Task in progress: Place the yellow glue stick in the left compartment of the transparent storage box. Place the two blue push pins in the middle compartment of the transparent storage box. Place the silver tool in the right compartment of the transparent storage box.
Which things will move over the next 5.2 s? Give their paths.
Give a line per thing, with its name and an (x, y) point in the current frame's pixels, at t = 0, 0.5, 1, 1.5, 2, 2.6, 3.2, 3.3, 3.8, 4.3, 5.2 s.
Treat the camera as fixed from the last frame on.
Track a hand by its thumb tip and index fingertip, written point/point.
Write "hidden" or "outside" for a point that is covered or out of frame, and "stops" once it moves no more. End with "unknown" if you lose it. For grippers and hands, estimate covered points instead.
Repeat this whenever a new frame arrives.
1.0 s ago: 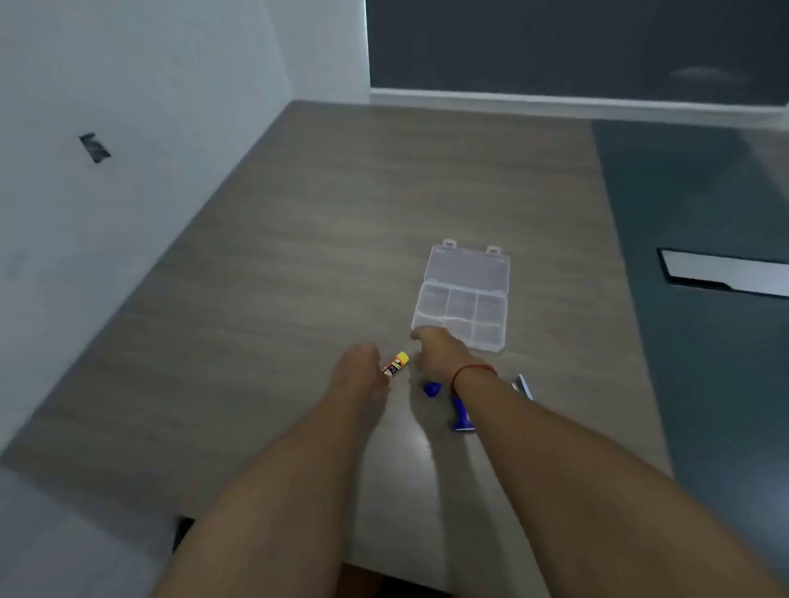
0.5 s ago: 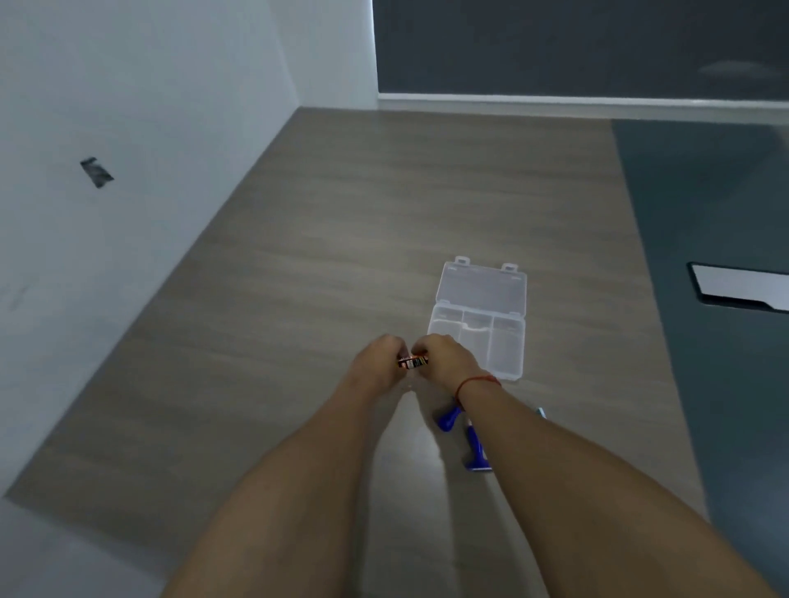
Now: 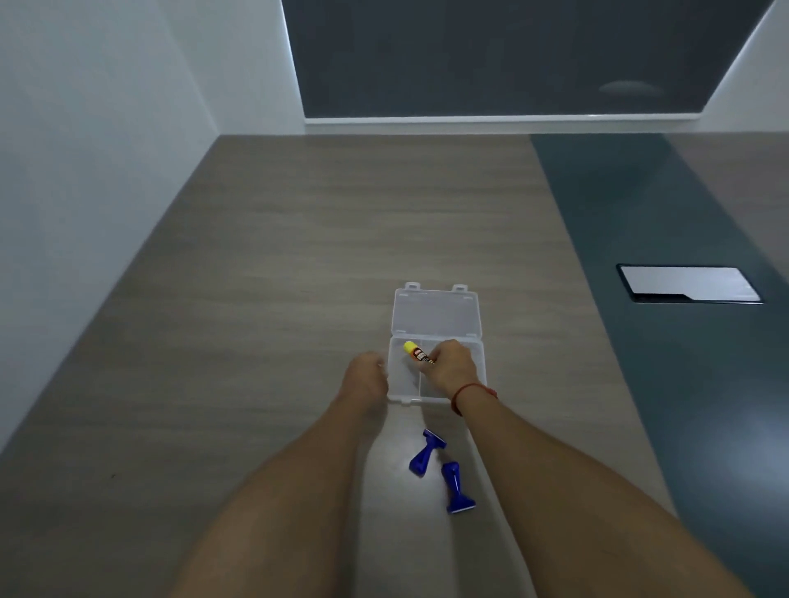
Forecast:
yellow glue stick: (420, 355) (400, 360) (401, 372) stops
blue push pin: (427, 453) (427, 453) (427, 453) (427, 445) (421, 387) (433, 347) (433, 360) (433, 357) (438, 355) (433, 364) (433, 364)
blue push pin: (456, 487) (456, 487) (456, 487) (452, 485) (460, 406) (448, 369) (443, 375) stops
silver stapler-like tool: (512, 456) (512, 456) (512, 456) (512, 456) (512, 456) (512, 456) (512, 456) (512, 456) (512, 456) (519, 462) (469, 361)
left hand: (379, 369)/(383, 366) (381, 379)/(388, 370) (391, 400)/(390, 403) (434, 471)/(419, 466) (421, 406)/(415, 410) (437, 352)/(429, 360) (437, 379)/(435, 362) (435, 374)/(429, 361) (447, 363)/(440, 357) (501, 456)/(496, 459) (412, 342)/(404, 344)
right hand: (411, 355)/(430, 374) (398, 355)/(413, 357) (437, 379)/(434, 378) (446, 502)/(474, 494) (454, 425)/(471, 422) (442, 375)/(454, 371) (442, 382)/(450, 380) (450, 387)/(450, 380) (476, 382)/(476, 369) (514, 494)/(526, 475) (467, 379)/(480, 370)

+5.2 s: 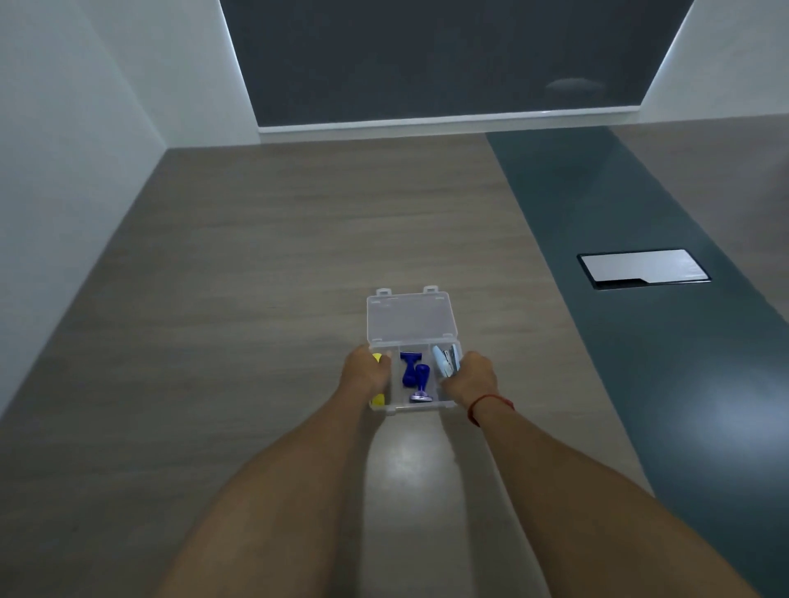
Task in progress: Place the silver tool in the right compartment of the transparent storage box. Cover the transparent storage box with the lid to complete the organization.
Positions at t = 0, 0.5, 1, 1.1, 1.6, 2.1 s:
left hand: (387, 351)/(380, 354) (390, 339)/(378, 340) (391, 306)/(379, 311) (392, 303)/(379, 308) (384, 322)/(378, 329) (390, 396)/(381, 381)
right hand: (445, 382)/(458, 372) (447, 349)/(452, 345) (434, 311)/(442, 312) (434, 299)/(445, 305) (460, 309)/(464, 323) (459, 392)/(459, 378)

